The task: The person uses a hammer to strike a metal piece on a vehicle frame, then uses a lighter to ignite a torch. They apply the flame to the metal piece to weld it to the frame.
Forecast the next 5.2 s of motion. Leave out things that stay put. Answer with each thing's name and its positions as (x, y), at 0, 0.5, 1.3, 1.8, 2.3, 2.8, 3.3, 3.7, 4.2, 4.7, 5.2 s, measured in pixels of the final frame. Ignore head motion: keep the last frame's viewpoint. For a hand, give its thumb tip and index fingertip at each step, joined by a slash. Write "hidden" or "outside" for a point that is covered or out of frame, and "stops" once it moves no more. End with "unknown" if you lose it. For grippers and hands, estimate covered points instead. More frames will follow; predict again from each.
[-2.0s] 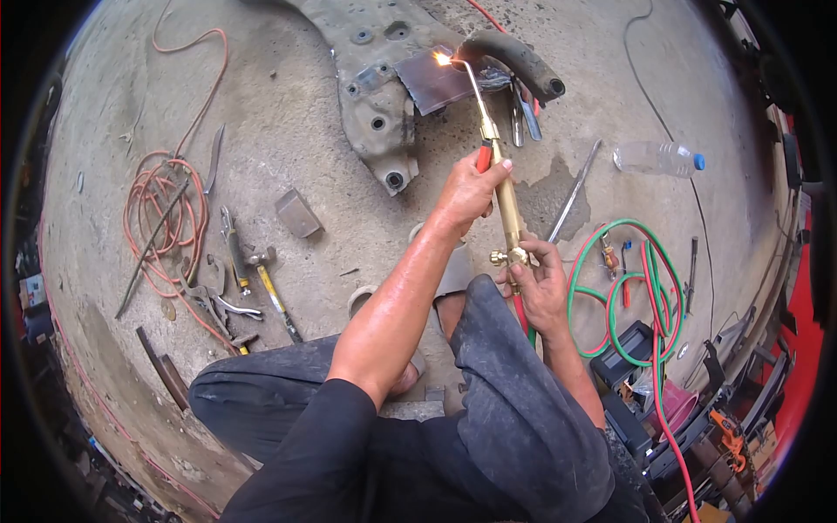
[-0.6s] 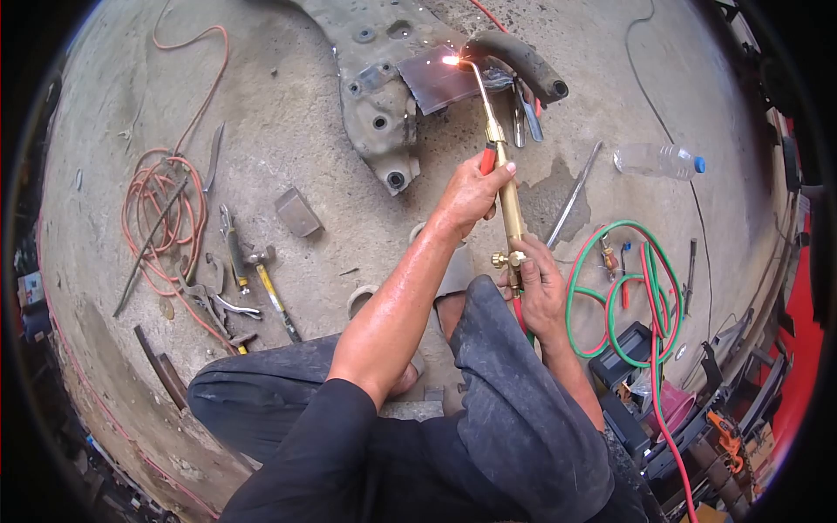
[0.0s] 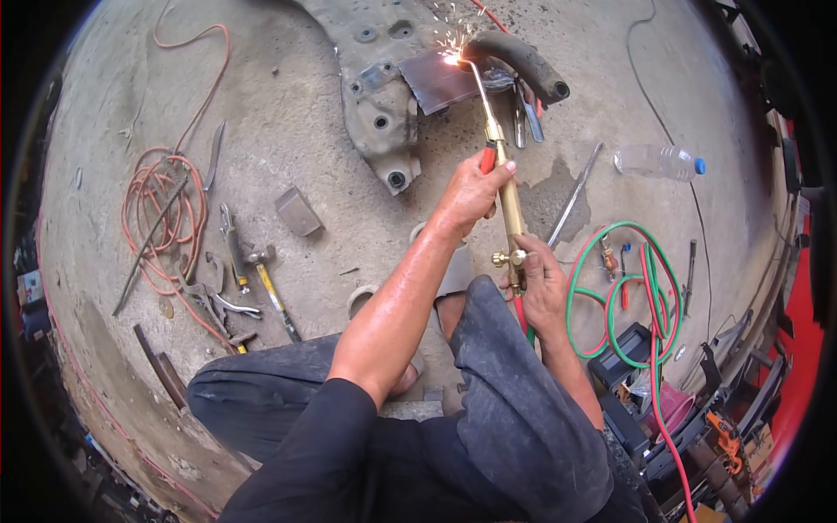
brass welding torch: (506, 186) (504, 183) (519, 169) (517, 187) (516, 187) (514, 187) (507, 172) (500, 164) (497, 159) (483, 186) (484, 191)
red lighter: (488, 160) (485, 157) (499, 162) (497, 165) (494, 164) (492, 163) (488, 169) (479, 165) (482, 159) (473, 180) (472, 185)
left hand: (514, 164)/(510, 174) (511, 162)/(507, 170) (539, 179)/(516, 169) (532, 177)/(515, 178) (528, 175)/(512, 178) (526, 172)/(511, 176) (526, 177)/(508, 178) (522, 171)/(505, 174) (516, 168)/(500, 164) (501, 191)/(480, 189) (498, 195)/(480, 194)
right hand: (530, 253)/(513, 241) (530, 251)/(515, 234) (515, 288)/(527, 256) (529, 275)/(537, 252) (526, 269)/(533, 248) (525, 268)/(530, 247) (528, 283)/(536, 259) (530, 292)/(538, 260) (509, 274)/(524, 222) (497, 269)/(505, 235) (491, 278)/(501, 246)

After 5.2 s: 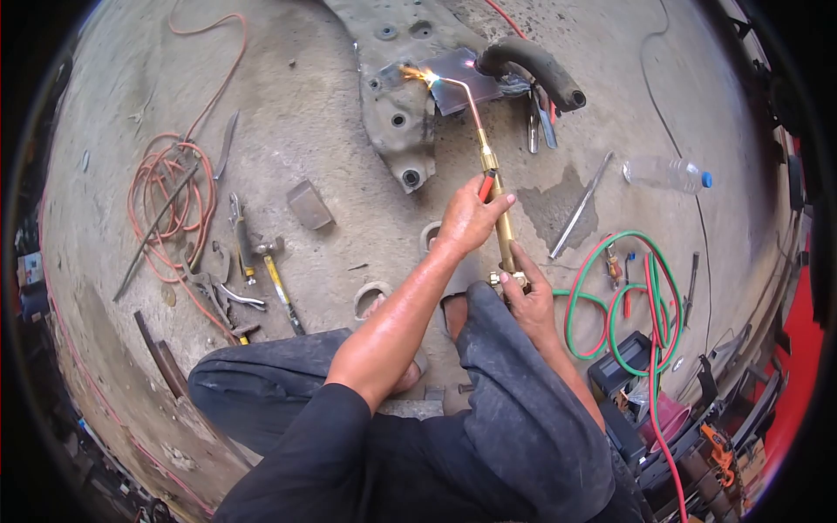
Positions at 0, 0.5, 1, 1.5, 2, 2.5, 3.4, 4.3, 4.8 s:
brass welding torch: (498, 194) (496, 193) (501, 187) (510, 193) (712, 211) hidden (525, 155) (515, 178) (719, 380)
red lighter: (487, 187) (484, 187) (485, 180) (483, 178) (657, 176) hidden (483, 144) (487, 167) hidden
left hand: (512, 198)/(494, 196) (509, 198)/(491, 197) (512, 189)/(501, 191) (512, 181)/(502, 190) (724, 189)/(702, 215) unknown
right hand: (501, 280)/(511, 248) (498, 280)/(510, 246) (503, 292)/(509, 250) (533, 303)/(543, 274) (697, 409)/(735, 372) (684, 490)/(703, 501) (572, 255)/(572, 225) (572, 260)/(569, 242) (592, 455)/(676, 341)

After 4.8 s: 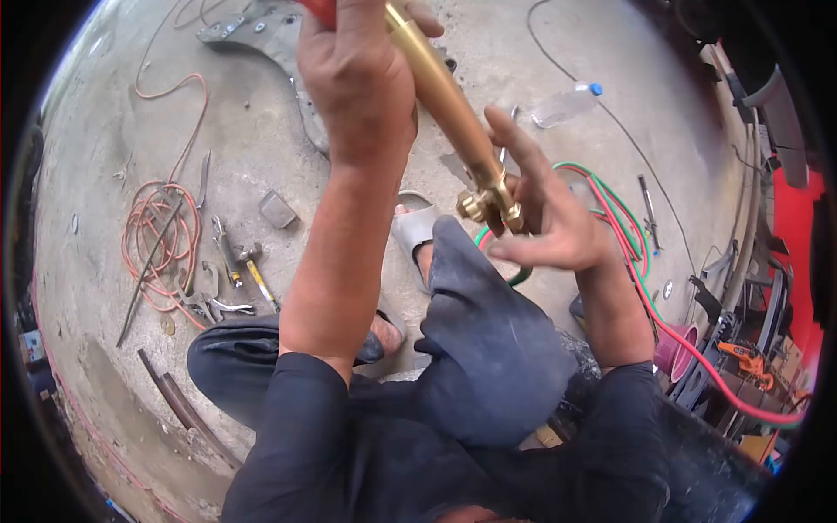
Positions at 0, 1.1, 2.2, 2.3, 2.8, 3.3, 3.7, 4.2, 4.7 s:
brass welding torch: (425, 63) (263, 155) (142, 305) (136, 298) (330, 159) (421, 165) (428, 128) stops
red lighter: (318, 9) hidden hidden hidden hidden (390, 159) (402, 130) stops
red and green twin gas hose: (615, 229) (615, 229) (588, 230) (591, 227) (691, 245) (611, 178) stops
right hand: (497, 245)/(485, 116) (406, 270)/(371, 279) (556, 241)/(566, 234) (563, 245)/(568, 246) (737, 255)/(747, 258) (557, 236)/(557, 188) (487, 181)/(465, 160) (497, 168)/(489, 156) (497, 169)/(491, 157)

